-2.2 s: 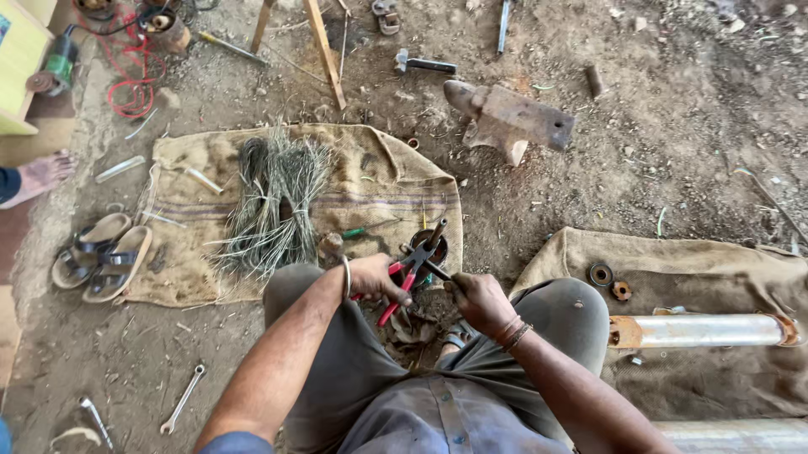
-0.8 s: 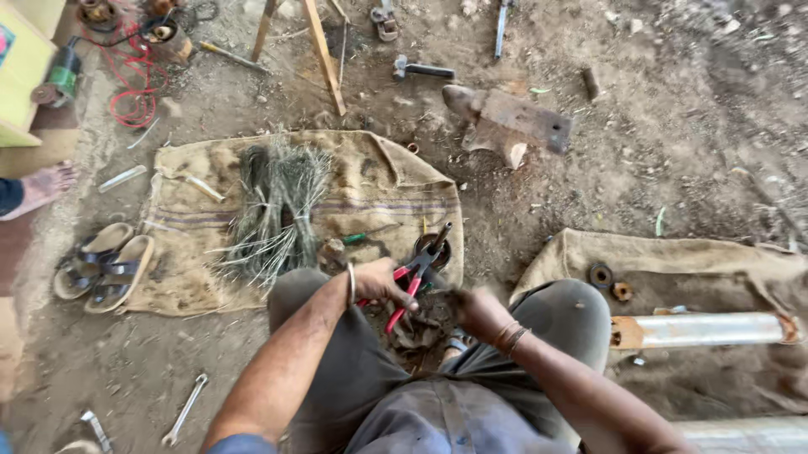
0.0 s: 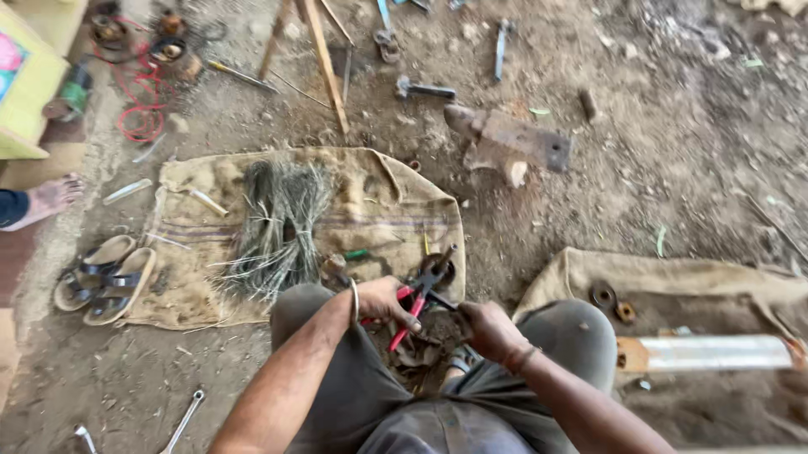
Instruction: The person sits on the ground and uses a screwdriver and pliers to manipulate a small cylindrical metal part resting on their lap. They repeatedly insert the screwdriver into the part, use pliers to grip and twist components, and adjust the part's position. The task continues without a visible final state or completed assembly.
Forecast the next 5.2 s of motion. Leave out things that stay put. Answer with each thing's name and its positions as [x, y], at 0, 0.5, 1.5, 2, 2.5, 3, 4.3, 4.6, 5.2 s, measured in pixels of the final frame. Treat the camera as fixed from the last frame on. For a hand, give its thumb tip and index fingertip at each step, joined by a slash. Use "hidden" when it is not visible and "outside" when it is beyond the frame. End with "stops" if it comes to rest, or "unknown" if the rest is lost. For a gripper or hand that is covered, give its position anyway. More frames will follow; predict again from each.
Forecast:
red-handled pliers: [418, 295] [412, 290] [411, 290] [408, 288] [405, 283] [408, 290] [410, 290] [408, 292] [408, 284]
dark flat spanner: [443, 301] [441, 289] [436, 281] [437, 280] [438, 281] [430, 329] [431, 324] [436, 309] [432, 288]
left hand: [415, 322]/[404, 309] [391, 335]/[382, 291] [391, 326]/[382, 293] [388, 318]/[377, 272] [383, 321]/[376, 274] [387, 324]/[377, 289] [391, 322]/[378, 281] [386, 327]/[373, 283] [389, 326]/[374, 287]
right hand: [460, 300]/[461, 303] [449, 305]/[457, 313] [448, 299]/[456, 305] [446, 291]/[452, 299] [453, 302]/[458, 305] [438, 334]/[449, 344] [447, 320]/[456, 319] [444, 300]/[450, 302] [443, 308]/[449, 315]

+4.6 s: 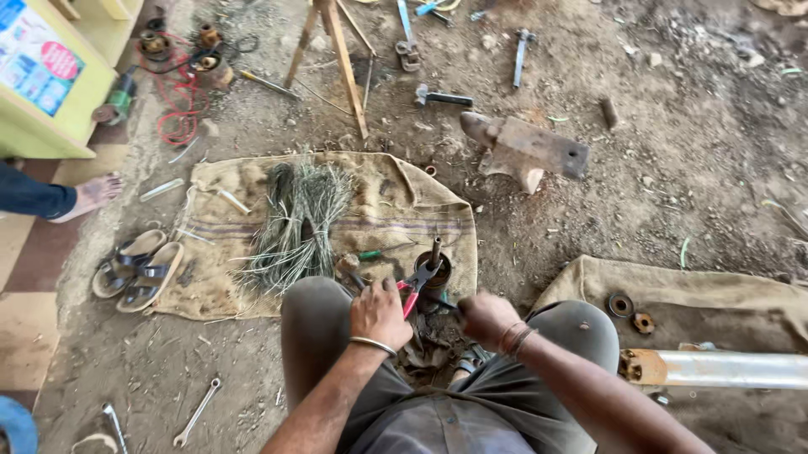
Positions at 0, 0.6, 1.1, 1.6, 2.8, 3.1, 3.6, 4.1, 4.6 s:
dark flat spanner: [442, 303] [439, 283] [439, 280] hidden [432, 299] [435, 289] [440, 297] [436, 294] [431, 290]
left hand: [393, 317]/[381, 275] [395, 316]/[382, 280] [397, 311]/[387, 280] [407, 296]/[391, 282] [394, 317]/[383, 281] [394, 315]/[386, 286] [395, 322]/[388, 294] [392, 311]/[381, 277] [391, 307]/[382, 282]
right hand: [450, 295]/[456, 297] [449, 302]/[455, 310] [453, 315]/[459, 311] [452, 320]/[454, 314] [437, 318]/[437, 319] [442, 318]/[441, 319] [449, 326]/[454, 334] [446, 334]/[449, 334] [436, 323]/[438, 326]

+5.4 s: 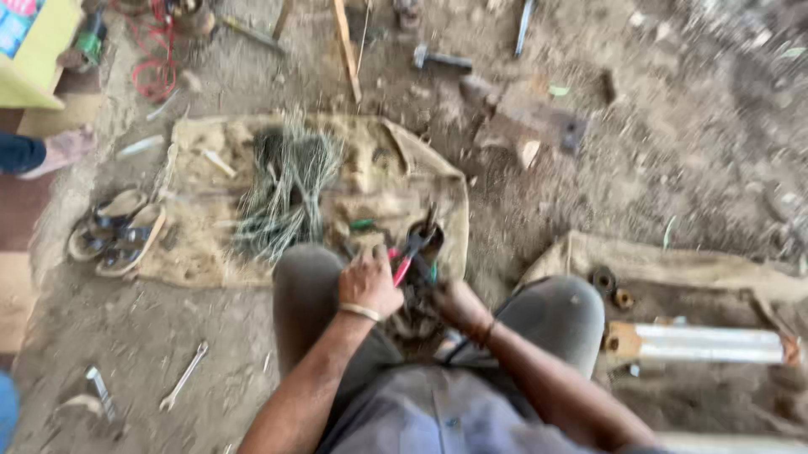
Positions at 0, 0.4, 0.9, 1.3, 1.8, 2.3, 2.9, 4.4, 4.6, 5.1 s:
red-handled pliers: [407, 255] [409, 272] [407, 257] [408, 260] [416, 259] [422, 265] [415, 285] [426, 290] [410, 281] [416, 281]
dark flat spanner: [427, 280] [426, 288] [432, 271] [429, 307] [499, 251] [450, 247] [418, 250] [436, 256] [431, 252] [462, 239]
left hand: [388, 287]/[381, 260] [392, 293]/[382, 253] [391, 289]/[383, 255] [387, 294]/[379, 260] [412, 303]/[390, 248] [429, 310]/[406, 259] [406, 255]/[395, 223] [412, 295]/[413, 311] [401, 298]/[396, 310] [408, 298]/[404, 314]
right hand: [426, 298]/[429, 299] [433, 281]/[438, 284] [436, 287]/[437, 289] [457, 322]/[462, 332] [480, 277]/[468, 271] [435, 270]/[431, 278] [417, 280]/[417, 282] [440, 277]/[430, 296] [436, 273]/[426, 285] [452, 269]/[459, 257]

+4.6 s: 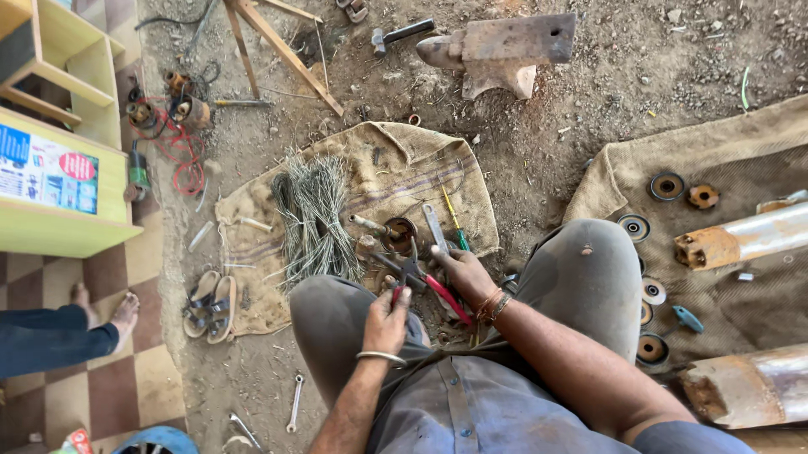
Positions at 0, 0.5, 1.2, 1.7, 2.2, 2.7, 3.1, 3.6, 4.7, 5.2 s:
red-handled pliers: [413, 274] [415, 273] [411, 256] [412, 256] [412, 263] [413, 272] [411, 272] [416, 272] [429, 276] [418, 275]
dark flat spanner: [436, 231] [468, 205] stops
left hand: [408, 293]/[411, 305] [410, 293]/[415, 307] [412, 272]/[425, 291] [414, 270]/[436, 281] [387, 282]/[417, 280] [378, 281]/[426, 282] [397, 268]/[443, 273] [415, 273]/[442, 280] [387, 244]/[384, 233] [363, 231]/[364, 215]
right hand: [437, 255]/[435, 269] [451, 245]/[460, 227] [435, 266]/[432, 264] [424, 279]/[420, 270] [430, 278]/[414, 285] [424, 282]/[404, 300] [422, 280]/[409, 307] [430, 276]/[418, 303] [451, 308]/[426, 298] [440, 314]/[409, 293]

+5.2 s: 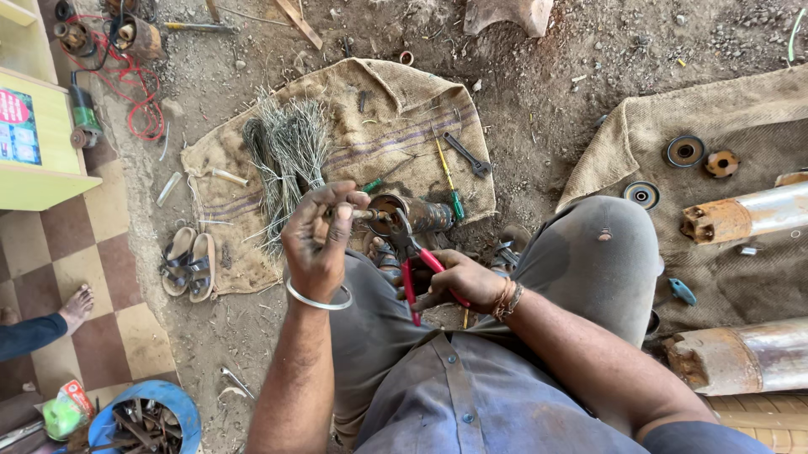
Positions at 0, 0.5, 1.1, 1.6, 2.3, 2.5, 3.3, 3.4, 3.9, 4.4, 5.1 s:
red-handled pliers: [412, 250] [392, 249] [392, 249] [393, 250] [419, 277] [429, 246] [454, 234] [453, 234] [458, 230] [452, 227] [437, 232]
left hand: [351, 211]/[350, 192] [374, 170]/[365, 155] [377, 169]/[365, 155] [384, 172]/[370, 161] [377, 159]/[363, 156] [379, 152]/[366, 152] [412, 230]/[375, 178] [414, 228]/[382, 182] [408, 221]/[370, 180] [409, 221]/[370, 183] [349, 206]/[343, 180]
right hand: [436, 292]/[402, 267] [417, 288]/[377, 258] [390, 275]/[376, 260] [397, 274]/[386, 268] [418, 303]/[410, 296] [427, 272]/[420, 265] [447, 250]/[448, 249] [448, 249]/[447, 246] [452, 243]/[450, 241] [450, 244]/[449, 237] [437, 252]/[430, 244]

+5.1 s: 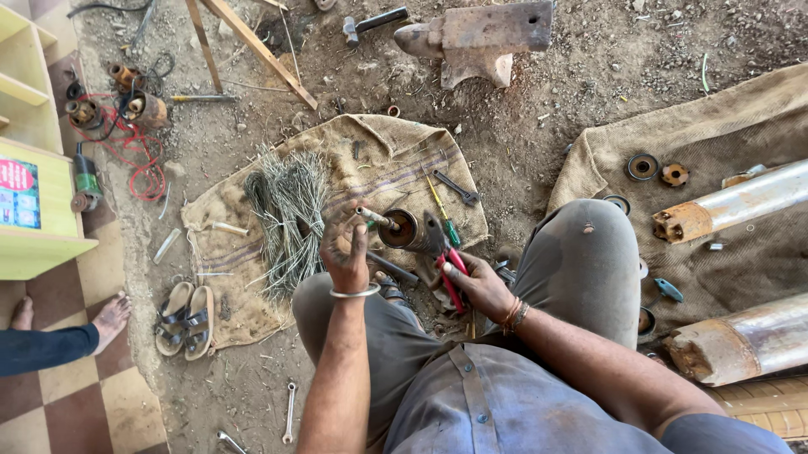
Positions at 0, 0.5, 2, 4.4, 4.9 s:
red-handled pliers: [444, 251] [410, 267] [449, 271] hidden hidden
cylindrical metal pump part with shaft: [399, 228] [407, 231] [416, 240] [386, 276] [388, 278]
left hand: [365, 226]/[358, 205] [357, 193]/[376, 213] [429, 218]/[431, 245] [379, 237]/[387, 270] [377, 238]/[388, 270]
right hand: [446, 269]/[438, 263] [443, 318]/[410, 273] [411, 245]/[395, 246] unknown

